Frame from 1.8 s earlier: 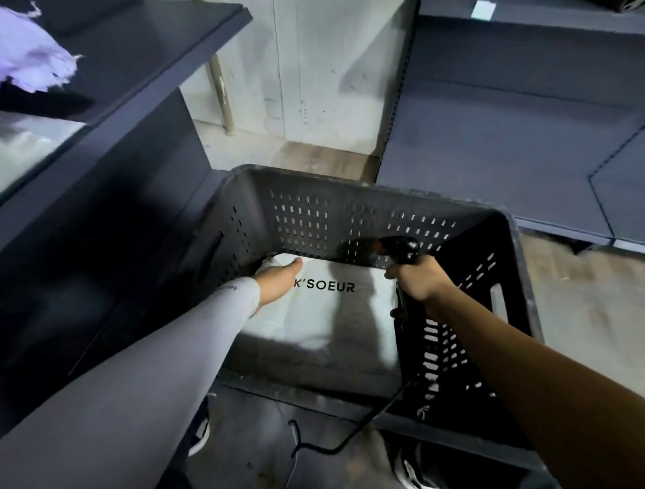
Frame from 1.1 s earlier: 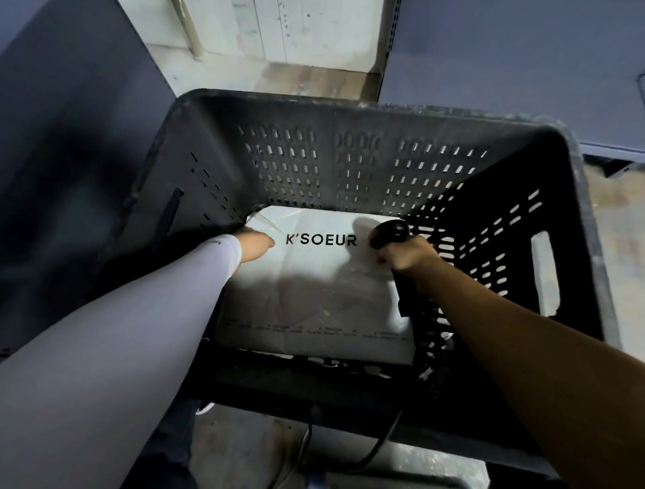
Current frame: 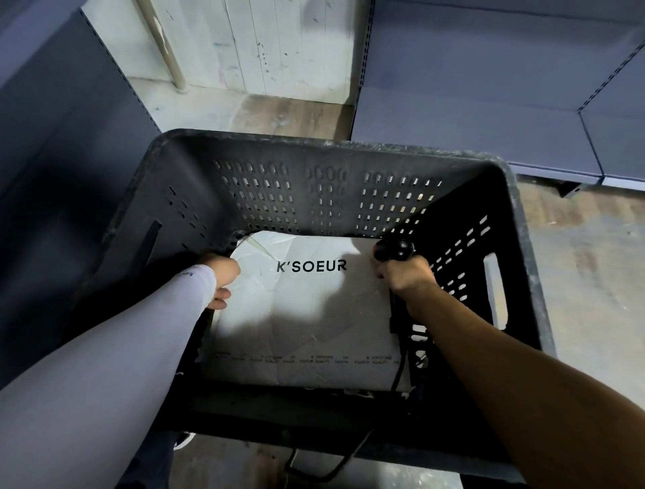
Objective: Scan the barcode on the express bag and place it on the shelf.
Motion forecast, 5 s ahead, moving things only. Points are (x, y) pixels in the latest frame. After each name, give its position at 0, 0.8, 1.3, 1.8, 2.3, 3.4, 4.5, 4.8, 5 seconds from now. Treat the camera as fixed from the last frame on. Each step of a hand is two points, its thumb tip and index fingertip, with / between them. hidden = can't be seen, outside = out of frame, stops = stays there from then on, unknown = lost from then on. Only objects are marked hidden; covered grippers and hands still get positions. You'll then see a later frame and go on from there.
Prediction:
white K'SOEUR express bag: (305, 308) (306, 295) (307, 289) (293, 284) (294, 316) (224, 273) (176, 326) (194, 337) (202, 336)
black and orange barcode scanner: (397, 268) (422, 254) (459, 240) (524, 231) (586, 238) (500, 217) (457, 162) (450, 167) (447, 166)
left hand: (234, 271)/(231, 271) (222, 254)/(218, 257) (191, 248)/(192, 246) (93, 234)/(119, 223) (4, 290)/(21, 280) (33, 304)/(44, 248) outside outside outside
right hand: (378, 268)/(381, 271) (400, 262)/(402, 263) (435, 245)/(431, 243) (478, 229)/(481, 229) (501, 286)/(458, 242) (425, 251)/(449, 228) (418, 224)/(412, 194) (414, 228)/(407, 202) (414, 232)/(406, 201)

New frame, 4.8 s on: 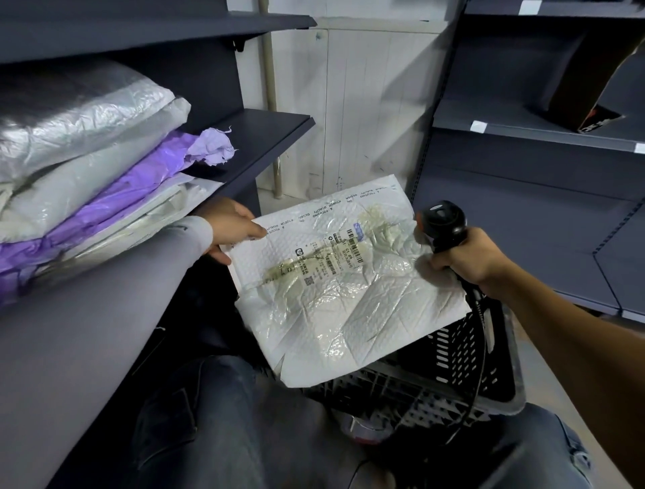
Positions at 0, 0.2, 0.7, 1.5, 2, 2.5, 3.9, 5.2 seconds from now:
white K'SOEUR express bag: (345, 278) (347, 279) (319, 249) (342, 198) (338, 200) (332, 202) (310, 170) (251, 155)
black and orange barcode scanner: (448, 240) (448, 240) (459, 215) (395, 229) (377, 241) (383, 248) (385, 204) (309, 165)
left hand: (266, 235)/(258, 233) (279, 231)/(267, 235) (265, 197)/(263, 192) (281, 229)/(283, 222) (280, 232)/(283, 217) (274, 230)/(277, 216) (310, 203)/(274, 172) (289, 181)/(294, 169)
right hand: (433, 265)/(430, 252) (433, 266)/(430, 253) (422, 228)/(439, 225) (365, 238)/(370, 236) (351, 253)/(353, 254) (357, 261)/(358, 259) (365, 206)/(366, 206) (296, 163)/(292, 163)

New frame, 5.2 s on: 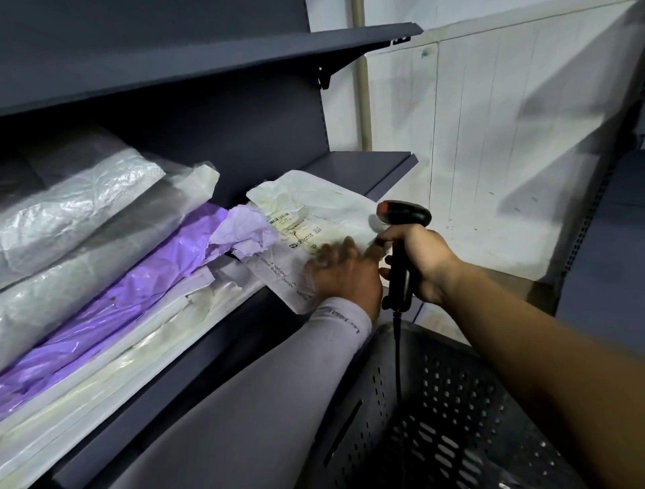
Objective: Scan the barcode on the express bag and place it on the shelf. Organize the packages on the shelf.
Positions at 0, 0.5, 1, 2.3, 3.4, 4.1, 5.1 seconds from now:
white K'SOEUR express bag: (312, 227) (291, 213) (294, 212) (305, 223) (305, 223) (305, 223) hidden
black and orange barcode scanner: (402, 242) (368, 229) (383, 231) outside outside outside outside
left hand: (367, 266)/(379, 244) (349, 250)/(349, 222) (359, 255)/(352, 210) outside outside outside outside
right hand: (380, 240)/(375, 237) (344, 226)/(339, 222) (361, 232)/(356, 223) outside outside outside outside

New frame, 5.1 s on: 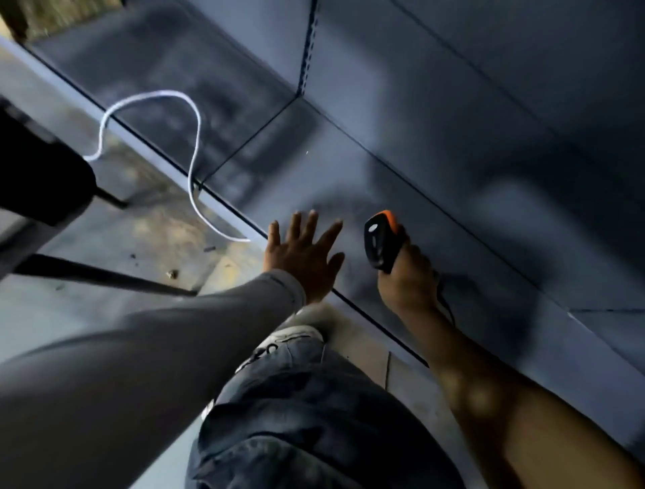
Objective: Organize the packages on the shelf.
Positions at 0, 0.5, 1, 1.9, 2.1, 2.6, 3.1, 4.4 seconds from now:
black and orange barcode scanner: (387, 247) (370, 226) (365, 224) (360, 218) stops
left hand: (344, 250)/(340, 214) (322, 229)/(316, 201) (321, 222)/(316, 192) (452, 262)/(418, 134) unknown
right hand: (382, 267)/(400, 231) (354, 243)/(371, 218) (349, 243)/(372, 200) (470, 263)/(491, 141) unknown

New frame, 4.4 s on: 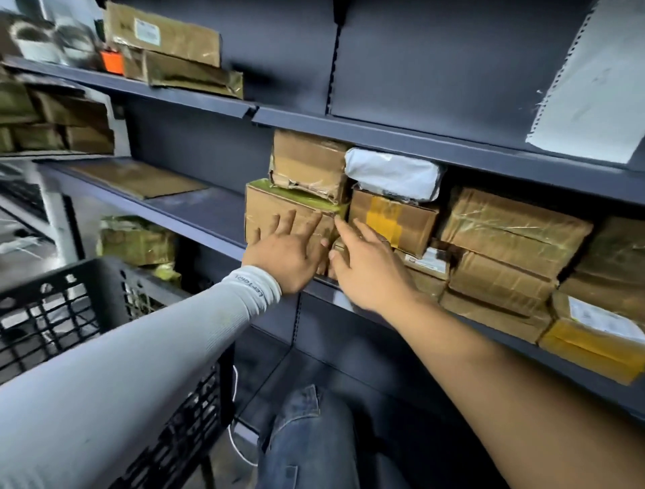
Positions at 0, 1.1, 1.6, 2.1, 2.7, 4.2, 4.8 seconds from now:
small brown cardboard box with white top label: (308, 165) (308, 165) (299, 162) (289, 164) (293, 163) (275, 172) (245, 179)
left hand: (325, 239)/(319, 207) (302, 197)/(297, 166) (284, 206)/(282, 172) (282, 223)/(282, 184) (296, 187)/(284, 137) (194, 118)/(225, 126) (118, 116)/(178, 137)
right hand: (331, 248)/(337, 211) (302, 211)/(327, 182) (283, 215)/(313, 188) (275, 232)/(303, 192) (297, 209)/(314, 158) (296, 189)/(303, 148) (256, 205)/(267, 161)

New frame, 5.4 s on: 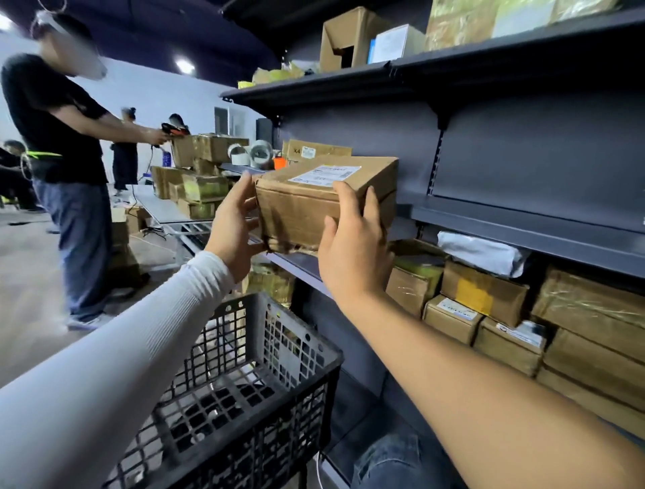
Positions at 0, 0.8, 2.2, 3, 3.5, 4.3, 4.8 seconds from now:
small brown cardboard box with white top label: (322, 205) (436, 175) (434, 171) (436, 173) (437, 173) (433, 177) (433, 177)
left hand: (252, 174)/(281, 183) (401, 135)/(398, 147) (424, 190)/(407, 145) (423, 191)/(408, 155) (420, 188)/(408, 163) (397, 254)/(394, 229) (383, 270)/(381, 246)
right hand: (334, 219)/(338, 184) (445, 184)/(453, 139) (437, 200)/(429, 161) (434, 192)/(436, 163) (426, 197)/(436, 167) (398, 248)/(397, 216) (400, 281)/(400, 255)

